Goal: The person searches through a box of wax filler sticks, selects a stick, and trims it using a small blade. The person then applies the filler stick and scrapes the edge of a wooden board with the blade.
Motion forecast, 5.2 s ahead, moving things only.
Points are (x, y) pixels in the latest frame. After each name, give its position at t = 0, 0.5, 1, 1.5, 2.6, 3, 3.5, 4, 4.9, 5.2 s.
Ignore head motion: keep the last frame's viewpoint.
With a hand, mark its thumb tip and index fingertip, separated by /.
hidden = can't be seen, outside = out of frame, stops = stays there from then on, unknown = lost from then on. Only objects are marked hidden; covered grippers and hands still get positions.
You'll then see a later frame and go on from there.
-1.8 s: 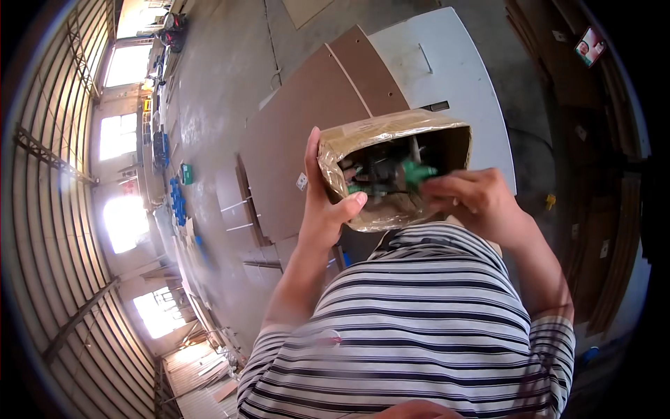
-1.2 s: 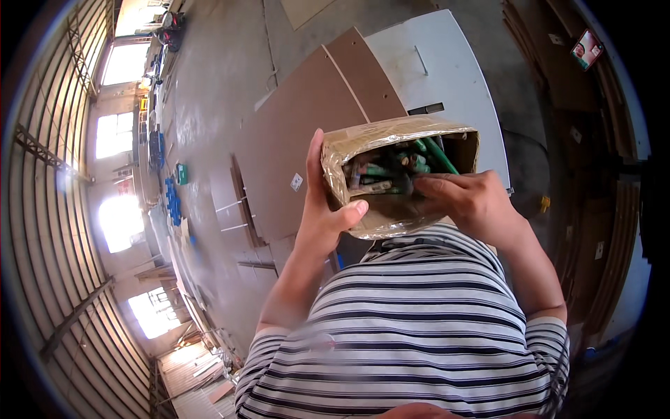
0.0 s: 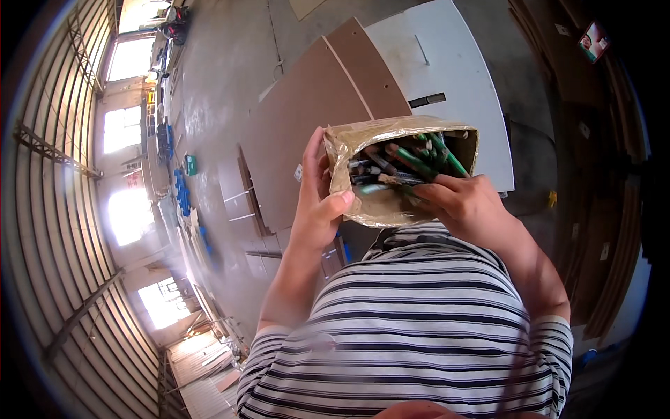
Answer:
taped cardboard box of wax sticks: (400, 171) (395, 170) (401, 169) (402, 165) (394, 161) (385, 159) (354, 158) (353, 158) (371, 167) (367, 155)
small dark metal blade: hidden hidden hidden hidden (490, 197) (479, 209) (467, 222) (464, 159) (406, 182) (449, 169)
green wax stick: hidden hidden hidden hidden (486, 163) (383, 171) stops
left hand: (349, 195)/(321, 130) (342, 209)/(309, 135) (350, 198)/(327, 139) (356, 199)/(328, 137) (339, 190)/(312, 136) (337, 188)/(315, 137) (310, 183)/(294, 138) (308, 181)/(299, 138) (335, 179)/(328, 149) (325, 160)/(322, 139)
right hand: (438, 209)/(425, 193) (450, 199)/(434, 176) (423, 205)/(407, 190) (421, 191)/(404, 177) (513, 158)/(499, 149) (441, 196)/(425, 165) (460, 182)/(459, 172) (441, 158)/(440, 142) (415, 179)/(400, 164) (437, 170)/(442, 152)

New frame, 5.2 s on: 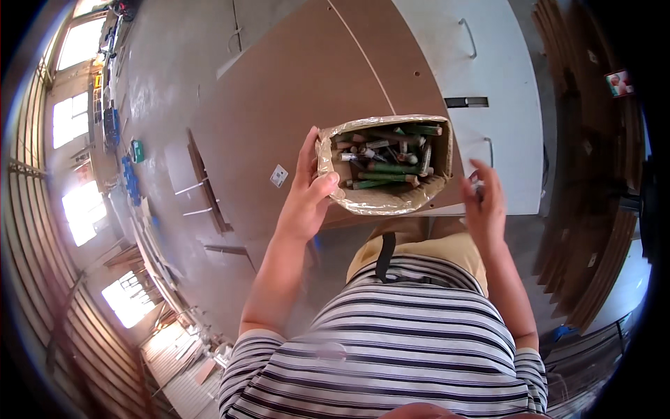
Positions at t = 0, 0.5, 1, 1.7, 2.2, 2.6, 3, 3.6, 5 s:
taped cardboard box of wax sticks: (384, 164) (385, 168) (389, 158) (361, 162) (374, 207) (365, 188) (384, 189) (400, 200) (432, 199)
small dark metal blade: (477, 186) (462, 178) (465, 164) (483, 100) (471, 83) (483, 144) (498, 139) (503, 161) hidden
left hand: (331, 173)/(314, 134) (341, 179)/(310, 132) (322, 187)/(343, 160) (293, 230)/(323, 180) (328, 281)/(299, 178) (321, 289)/(249, 190) (338, 303)/(250, 199) (354, 306)/(251, 201) (392, 296)/(295, 181)
right hand: (463, 185)/(471, 164) (443, 174)/(439, 160) (444, 168)/(444, 135) (444, 138)/(409, 64) (421, 115)/(378, 75) (451, 172)/(430, 154) (468, 167)/(464, 173) (478, 188)/(452, 167) (429, 214)/(409, 137)

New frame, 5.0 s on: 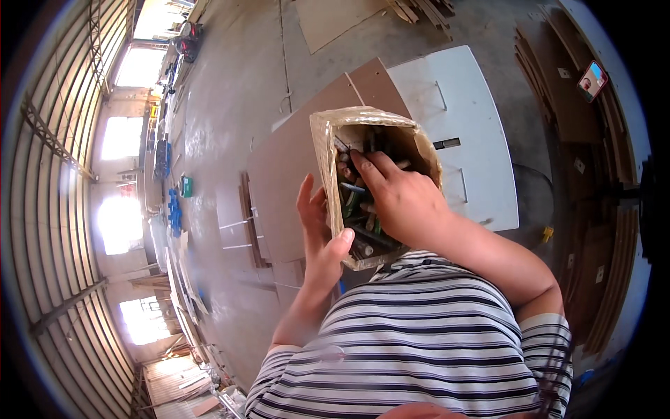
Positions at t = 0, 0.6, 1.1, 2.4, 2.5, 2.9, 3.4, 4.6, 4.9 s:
taped cardboard box of wax sticks: (375, 183) (350, 172) (385, 178) (386, 176) (387, 175) (389, 178) (390, 181) (403, 195) (402, 193)
small dark metal blade: hidden hidden (501, 166) (449, 204) (435, 212) (451, 192) (504, 177) (513, 182) (525, 187)
green wax stick: hidden (490, 180) (492, 178) (397, 165) (397, 165) (397, 165) (397, 165) hidden hidden
long gray wax stick: (366, 190) (366, 190) (366, 190) (399, 179) (401, 181) (431, 178) stops
black wax stick: (355, 225) (355, 225) (355, 225) (355, 225) (355, 225) (400, 193) (444, 204) (452, 178) (466, 189)
left hand: (350, 234)/(308, 176) (314, 201)/(317, 191) (356, 211)/(334, 170) (360, 210)/(338, 168) (360, 210)/(339, 169) (364, 211)/(341, 169) (361, 216)/(339, 171) (365, 227)/(354, 185) (365, 224)/(354, 180)
right hand: (380, 198)/(362, 154) (516, 198)/(515, 181) (492, 172)/(499, 171) (432, 204)/(440, 193) (419, 214)/(420, 191) (423, 193)/(420, 181) (467, 188)/(461, 181) (474, 187)/(479, 180) (488, 198)/(492, 193)

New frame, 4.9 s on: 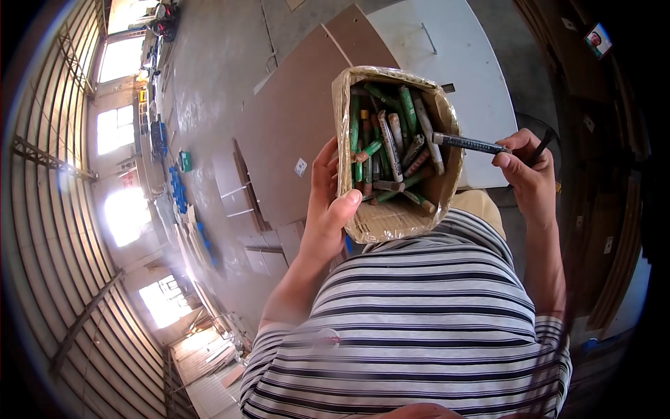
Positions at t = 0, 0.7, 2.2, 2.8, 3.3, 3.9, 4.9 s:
taped cardboard box of wax sticks: (396, 153) (396, 154) (395, 154) (396, 149) (390, 152) (391, 143) (407, 127)
small dark metal blade: (540, 148) (479, 213) (429, 149) (471, 174) (545, 153) (477, 151) (478, 208)
black wax stick: (471, 145) (431, 202) hidden hidden hidden hidden hidden
pale gray wax stick: (390, 147) (390, 147) (390, 147) (422, 157) (477, 151) hidden hidden
left hand: (354, 193)/(340, 141) (355, 194)/(339, 142) (366, 197)/(343, 141) (356, 190)/(346, 139) (350, 194)/(333, 142) (355, 181)/(352, 147) (404, 181)/(390, 152)
right hand: (497, 158)/(502, 152) (456, 215)/(458, 203) (428, 157)/(417, 115) (449, 170)/(446, 153) (512, 151)/(513, 145) (440, 153)/(460, 113) (455, 162)/(446, 139)

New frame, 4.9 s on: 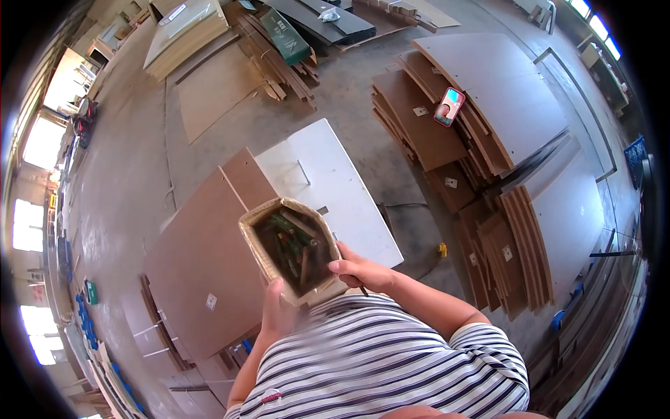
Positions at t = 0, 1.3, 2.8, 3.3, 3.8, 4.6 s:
taped cardboard box of wax sticks: (291, 249) (295, 238) (290, 241) (285, 261) (295, 270) (255, 256)
small dark metal blade: (363, 290) hidden (360, 268) (358, 279) (363, 284) (291, 252)
pale gray wax stick: hidden hidden hidden hidden (272, 269) (254, 276)
left hand: (300, 293)/(282, 272) (301, 271)/(303, 258) (278, 268)/(243, 248) (288, 273)/(293, 263) (269, 260)/(274, 245) (248, 263)/(250, 244)
right hand: (331, 264)/(323, 251) (333, 266)/(338, 208) (346, 244)/(324, 226) (332, 254)/(314, 239) (335, 262)/(317, 249) (285, 237)/(278, 259)

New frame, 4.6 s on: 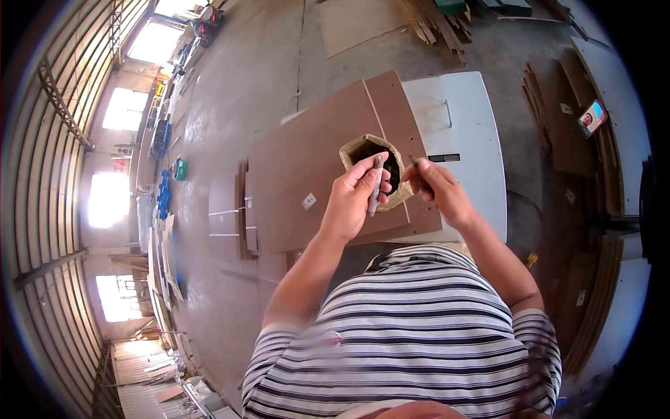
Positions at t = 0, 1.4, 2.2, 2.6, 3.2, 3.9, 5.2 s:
small dark metal blade: (421, 178) (443, 170) (454, 217) (460, 195) (485, 176) (474, 197) (491, 245)
pale gray wax stick: (376, 185) (434, 190) (417, 205) (295, 76) (468, 172) (463, 186) (418, 153)
left hand: (375, 170)/(384, 154) (430, 189)/(436, 165) (432, 209)/(428, 221) (279, 53)/(292, 55) (463, 182)/(470, 166) (461, 193)/(467, 174) (436, 173)/(420, 152)
right hand: (423, 160)/(405, 180) (450, 169)/(446, 190) (457, 222)/(453, 231) (463, 200)/(455, 203) (491, 179)/(479, 177) (478, 187)/(469, 195) (490, 215)/(484, 218)

